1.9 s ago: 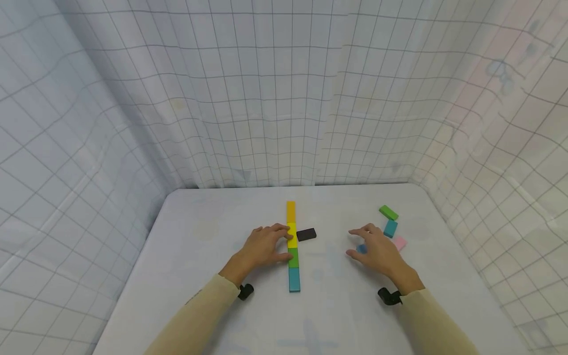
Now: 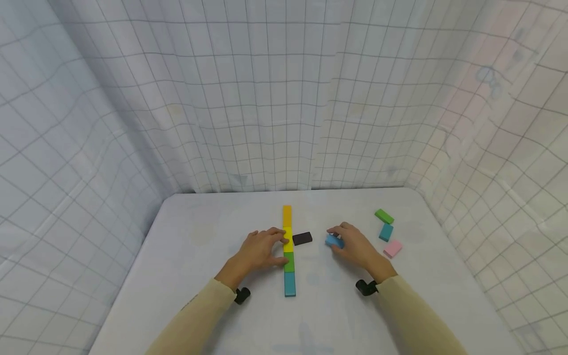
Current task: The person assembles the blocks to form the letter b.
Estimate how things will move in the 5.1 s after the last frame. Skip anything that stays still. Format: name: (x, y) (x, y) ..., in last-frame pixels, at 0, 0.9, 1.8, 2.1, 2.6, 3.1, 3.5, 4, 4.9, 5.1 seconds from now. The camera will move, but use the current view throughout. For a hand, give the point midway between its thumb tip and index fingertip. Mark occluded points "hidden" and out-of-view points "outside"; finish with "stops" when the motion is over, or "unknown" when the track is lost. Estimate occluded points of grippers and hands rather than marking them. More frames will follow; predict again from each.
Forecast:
light blue block: (335, 242) (325, 240) (321, 238) stops
right hand: (321, 240) (311, 239) (307, 239) (306, 239) (306, 238) (305, 238) (305, 238) (311, 237) (340, 230) (347, 229)

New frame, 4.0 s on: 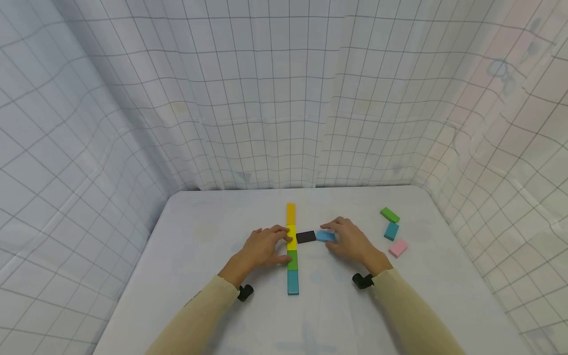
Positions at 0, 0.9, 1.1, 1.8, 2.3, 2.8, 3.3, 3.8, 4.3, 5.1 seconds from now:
teal block: (391, 231) (391, 231) (391, 231) (391, 231) (390, 231) (387, 233) (381, 235) (371, 239) (361, 243) (343, 253)
right hand: (315, 236) (345, 229) (351, 228) (375, 229) (375, 233) (373, 235) (368, 236) (360, 240) (349, 244) (331, 256)

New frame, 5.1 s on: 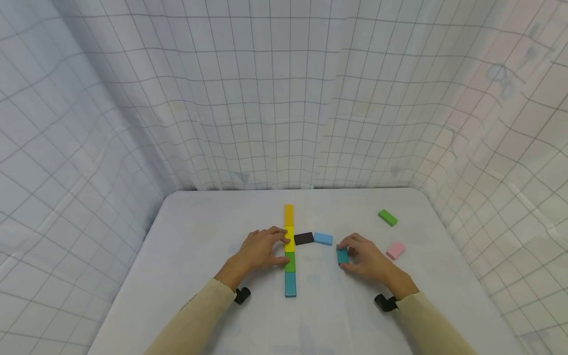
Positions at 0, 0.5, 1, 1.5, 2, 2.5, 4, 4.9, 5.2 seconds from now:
right hand: (330, 258) (328, 259) (327, 259) (326, 259) (326, 259) (325, 259) (349, 246) (378, 251) (380, 254)

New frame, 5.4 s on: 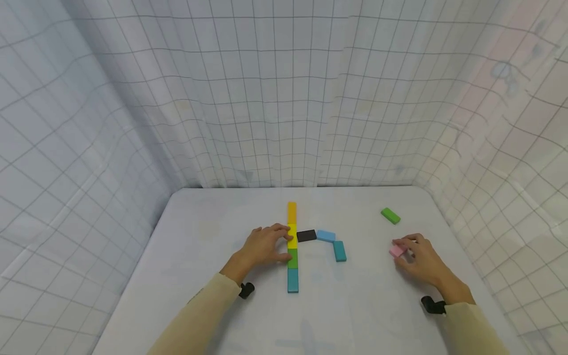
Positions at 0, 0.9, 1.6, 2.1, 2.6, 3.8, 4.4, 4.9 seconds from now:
pink block: (399, 249) (388, 254) (381, 256) (377, 255) (372, 254) (346, 257) (328, 266) (317, 275)
right hand: (385, 252) (379, 256) (371, 257) (367, 256) (363, 256) (337, 258) (320, 267) (309, 276)

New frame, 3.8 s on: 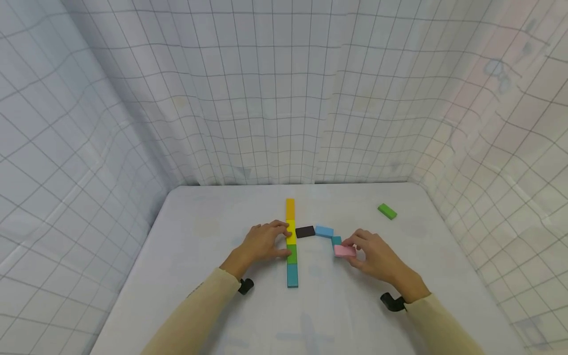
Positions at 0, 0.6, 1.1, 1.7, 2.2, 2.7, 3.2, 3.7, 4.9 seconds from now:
pink block: (345, 251) (328, 261) (318, 270) (312, 276) stops
right hand: (336, 253) (319, 263) (309, 272) (302, 278) (301, 278) (299, 278) (299, 278) (298, 278) (318, 249)

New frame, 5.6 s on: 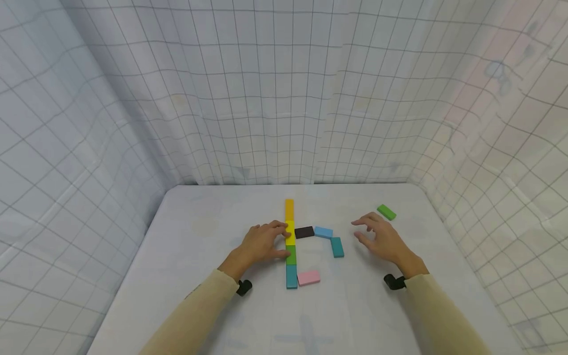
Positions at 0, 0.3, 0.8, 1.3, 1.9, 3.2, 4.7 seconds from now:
green block: (386, 212) (386, 212) (386, 212) (386, 212) (387, 213) (386, 215) (377, 225)
right hand: (345, 230) (353, 225) (364, 219) (373, 209) (375, 211) (375, 215) (367, 224)

